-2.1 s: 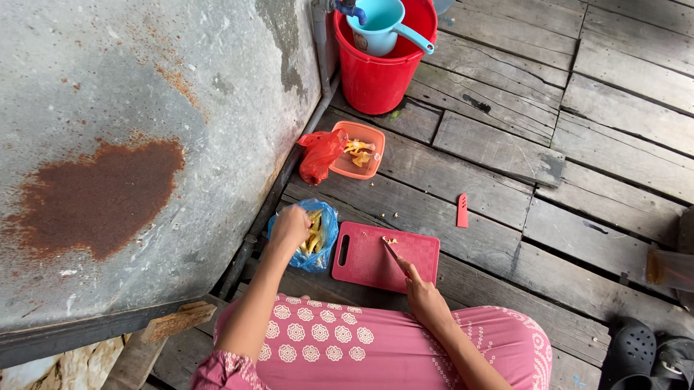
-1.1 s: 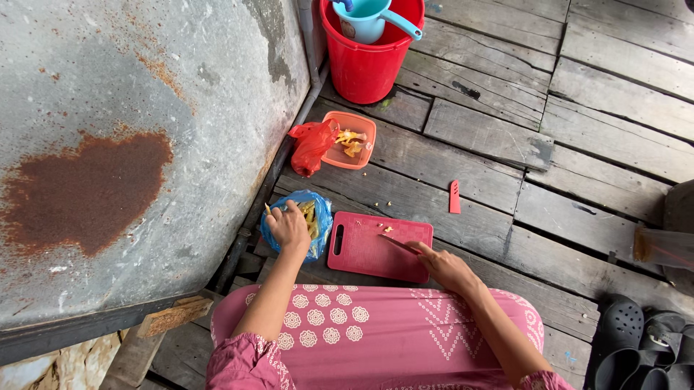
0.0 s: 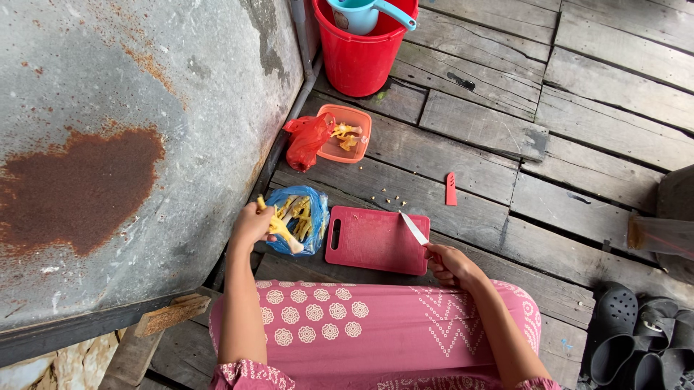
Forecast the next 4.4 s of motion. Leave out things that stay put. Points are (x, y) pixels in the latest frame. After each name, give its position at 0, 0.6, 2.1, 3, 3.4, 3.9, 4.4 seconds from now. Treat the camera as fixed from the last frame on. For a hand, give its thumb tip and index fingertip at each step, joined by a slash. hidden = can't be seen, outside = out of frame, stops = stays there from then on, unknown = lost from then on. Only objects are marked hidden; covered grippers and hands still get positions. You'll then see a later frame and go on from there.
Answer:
small kitchen knife: (418, 233) (412, 226) (398, 236) (398, 237) (391, 237) (394, 239) (398, 238)
yellow chicken foot: (280, 226) (366, 242) (357, 240) (358, 240) (358, 240) (360, 241) (368, 232)
left hand: (271, 207)/(270, 210) (370, 229)/(377, 224) (378, 224)/(374, 224) (379, 223)/(375, 223) (378, 224)/(375, 224) (377, 220)/(373, 223) (372, 236)/(373, 224)
right hand: (431, 243)/(428, 258) (421, 238)/(420, 249) (409, 250)/(415, 253) (407, 252)/(414, 256) (401, 249)/(406, 252) (406, 257)/(410, 259) (404, 253)/(413, 260)

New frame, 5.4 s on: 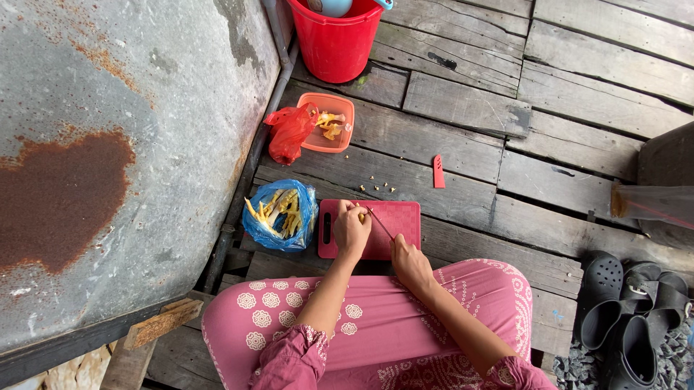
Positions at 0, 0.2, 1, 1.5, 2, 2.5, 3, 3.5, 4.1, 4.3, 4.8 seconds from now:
left hand: (369, 212)/(365, 214) (370, 211)/(365, 214) (362, 206)/(359, 209) (357, 225)/(368, 210) (366, 220)/(366, 220) (368, 216)/(368, 213) (368, 217)/(368, 214) (371, 222)/(370, 221) (365, 217)/(362, 210) stops

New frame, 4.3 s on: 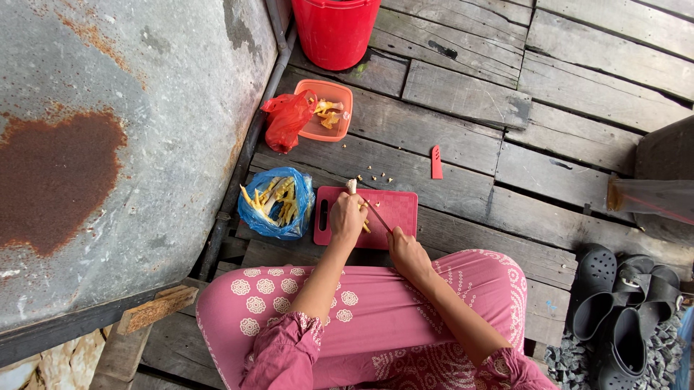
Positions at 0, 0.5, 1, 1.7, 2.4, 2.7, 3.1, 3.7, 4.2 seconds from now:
yellow chicken foot: (356, 205) (357, 207) (350, 204) (325, 125) stops
yellow chicken foot: hidden hidden hidden hidden hidden hidden (288, 191) (349, 212) (346, 217)
left hand: (363, 207)/(360, 204) (365, 206)/(361, 204) (357, 200)/(355, 202) (321, 131)/(324, 118) (275, 195)/(276, 197) (281, 198)/(273, 190) (295, 205)/(280, 196) (353, 213)/(342, 208) (367, 205)/(362, 203)

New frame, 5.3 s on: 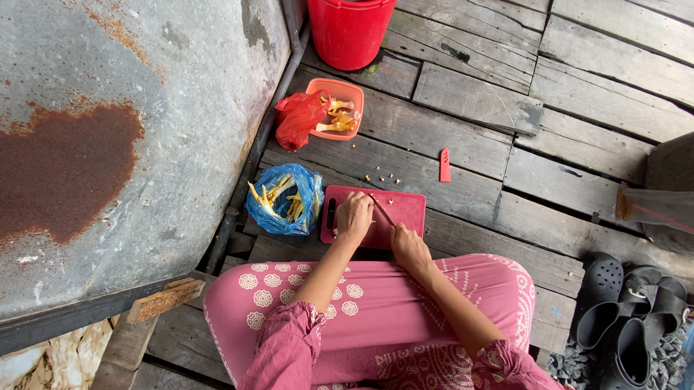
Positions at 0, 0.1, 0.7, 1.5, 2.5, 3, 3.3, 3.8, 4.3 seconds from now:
left hand: (373, 206)/(370, 205) (372, 205)/(370, 204) (371, 204)/(367, 204) (370, 201)/(366, 201) (367, 213)/(365, 203) (369, 209)/(368, 204) (369, 208)/(369, 205) (368, 208)/(368, 207) (355, 205)/(351, 193)

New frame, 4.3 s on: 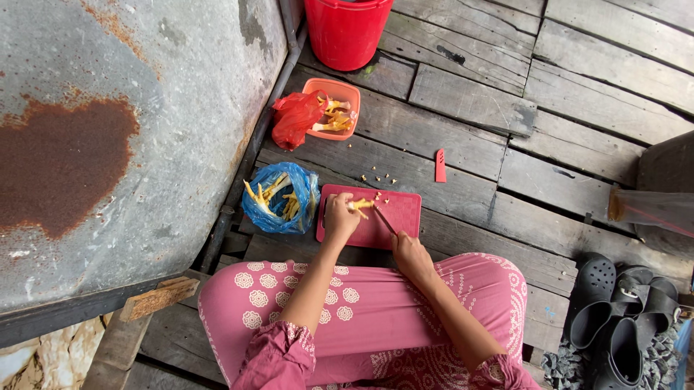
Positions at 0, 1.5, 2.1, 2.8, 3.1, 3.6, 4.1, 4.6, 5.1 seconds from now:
small kitchen knife: (386, 222) (384, 220) (373, 215) (380, 221) (379, 222) (375, 215) (381, 223) stops
yellow chicken foot: (352, 206) (362, 216) (361, 217) (359, 212) (360, 211) (360, 209) (360, 208) (336, 104) (336, 113)
left hand: (354, 207)/(351, 195) (366, 204)/(364, 202) (366, 205)/(364, 203) (363, 210)/(361, 207) (364, 205)/(361, 203) (362, 204)/(361, 204) (363, 205)/(362, 205) (339, 120)/(342, 112) (294, 203)/(290, 203)
right hand: (393, 235)/(401, 243) (390, 232)/(398, 241) (382, 227)/(390, 234) (386, 236)/(395, 244) (385, 235)/(394, 244) (380, 228)/(386, 233) (390, 240)/(399, 247) stops

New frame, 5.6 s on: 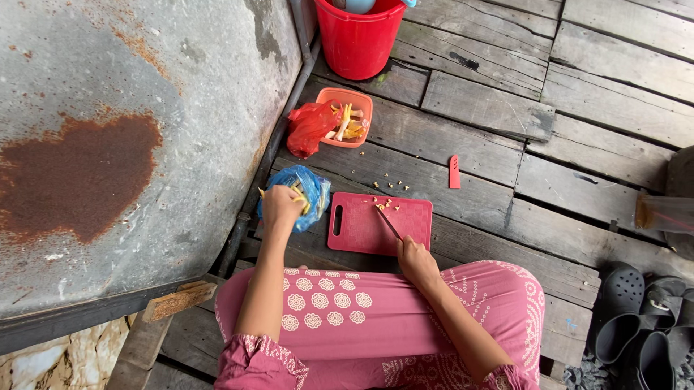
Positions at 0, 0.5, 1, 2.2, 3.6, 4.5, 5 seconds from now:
small kitchen knife: (390, 225) (403, 216) (409, 210) (396, 218) (395, 222) (394, 228) (381, 219)
yellow chicken foot: (293, 196) (254, 180) (368, 222) (365, 215) (369, 211) (367, 215) (363, 212)
left hand: (301, 201)/(298, 196) (258, 180)/(253, 174) (366, 218)/(370, 210) (368, 221)/(370, 213) (374, 211)/(371, 202) (375, 210)/(376, 210) (374, 209)/(374, 209)
right hand: (399, 240)/(407, 248) (409, 224)/(417, 232) (413, 221)/(421, 231) (404, 230)/(409, 236) (402, 236)/(410, 246) (399, 239)/(409, 248) (388, 229)/(397, 239)

